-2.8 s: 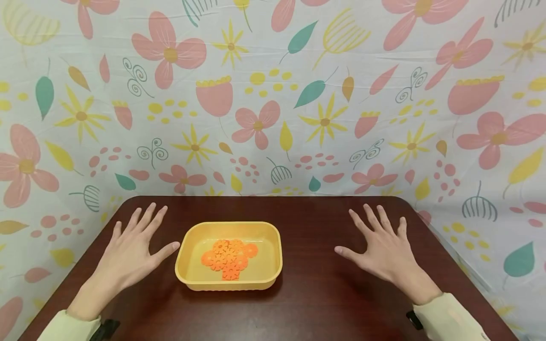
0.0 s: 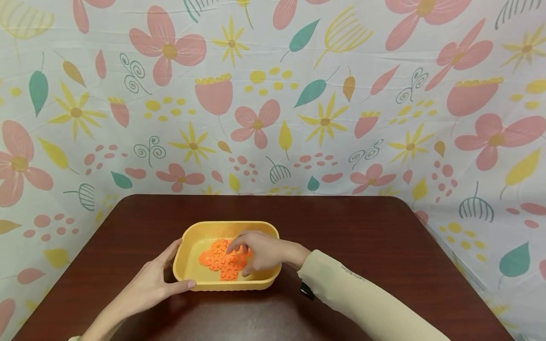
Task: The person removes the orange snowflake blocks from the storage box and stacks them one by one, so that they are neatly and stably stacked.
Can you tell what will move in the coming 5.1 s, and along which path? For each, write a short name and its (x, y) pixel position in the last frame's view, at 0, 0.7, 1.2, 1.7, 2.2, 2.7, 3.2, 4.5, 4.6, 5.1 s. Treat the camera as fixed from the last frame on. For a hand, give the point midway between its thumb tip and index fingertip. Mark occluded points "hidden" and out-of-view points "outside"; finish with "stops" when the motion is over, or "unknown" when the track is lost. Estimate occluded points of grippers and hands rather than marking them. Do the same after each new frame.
orange snowflake block: (229, 269) (229, 269) (230, 269) (231, 267) (232, 262) (233, 261) (236, 255) (281, 232) (286, 231) (307, 236)
right hand: (244, 264) (241, 271) (240, 273) (242, 270) (243, 264) (244, 262) (246, 256) (291, 233) (296, 233) (317, 238)

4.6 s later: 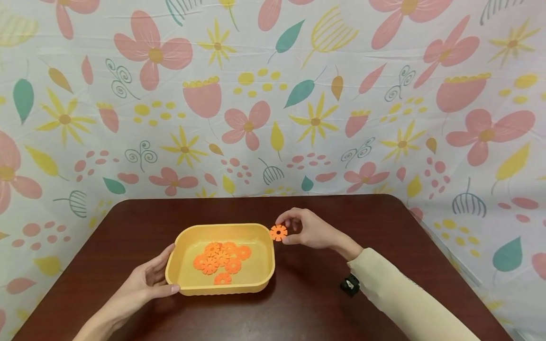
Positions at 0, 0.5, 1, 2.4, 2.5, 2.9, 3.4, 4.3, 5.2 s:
orange snowflake block: (278, 232) (299, 237) (310, 243) (312, 250) stops
right hand: (288, 234) (310, 238) (320, 244) (323, 249) (323, 250) (324, 250) (324, 248) (305, 239) (261, 249)

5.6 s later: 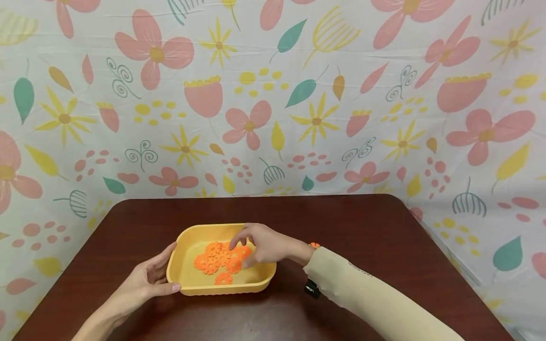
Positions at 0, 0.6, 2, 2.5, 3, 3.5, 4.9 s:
orange snowflake block: (224, 279) (224, 279) (225, 277) (226, 275) (226, 274) (224, 269) (249, 253)
right hand: (246, 259) (238, 272) (238, 277) (238, 275) (236, 277) (235, 270) (260, 254)

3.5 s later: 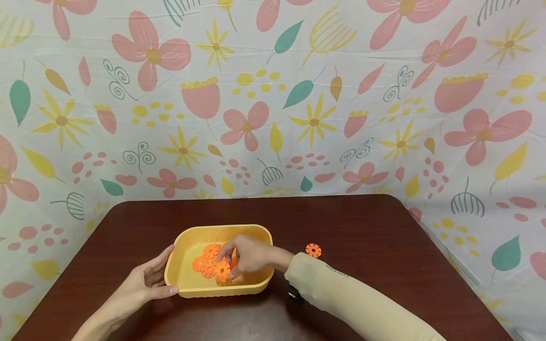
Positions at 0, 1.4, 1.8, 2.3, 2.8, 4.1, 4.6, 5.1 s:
orange snowflake block: (222, 271) (247, 255) (261, 249) (278, 246) (300, 240) (315, 249) stops
right hand: (233, 272) (258, 255) (271, 249) (288, 246) (311, 241) (325, 248) stops

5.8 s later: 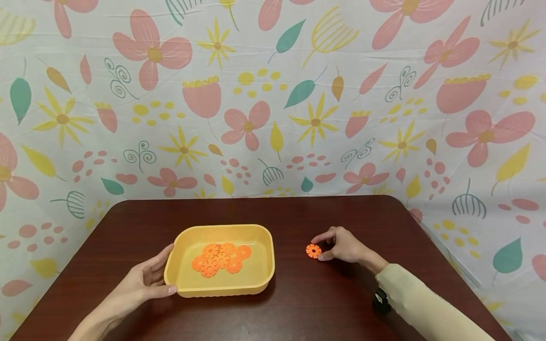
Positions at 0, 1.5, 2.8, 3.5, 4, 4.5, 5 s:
right hand: (324, 251) (326, 247) (288, 241) (256, 246) (237, 256) (228, 261) (222, 264)

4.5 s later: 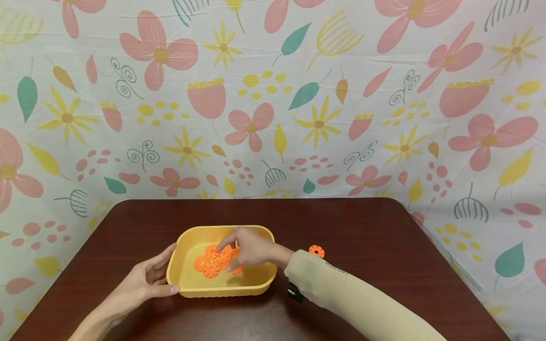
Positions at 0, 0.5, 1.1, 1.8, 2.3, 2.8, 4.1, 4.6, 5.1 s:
right hand: (230, 262) (225, 265) (223, 267) (221, 272) stops

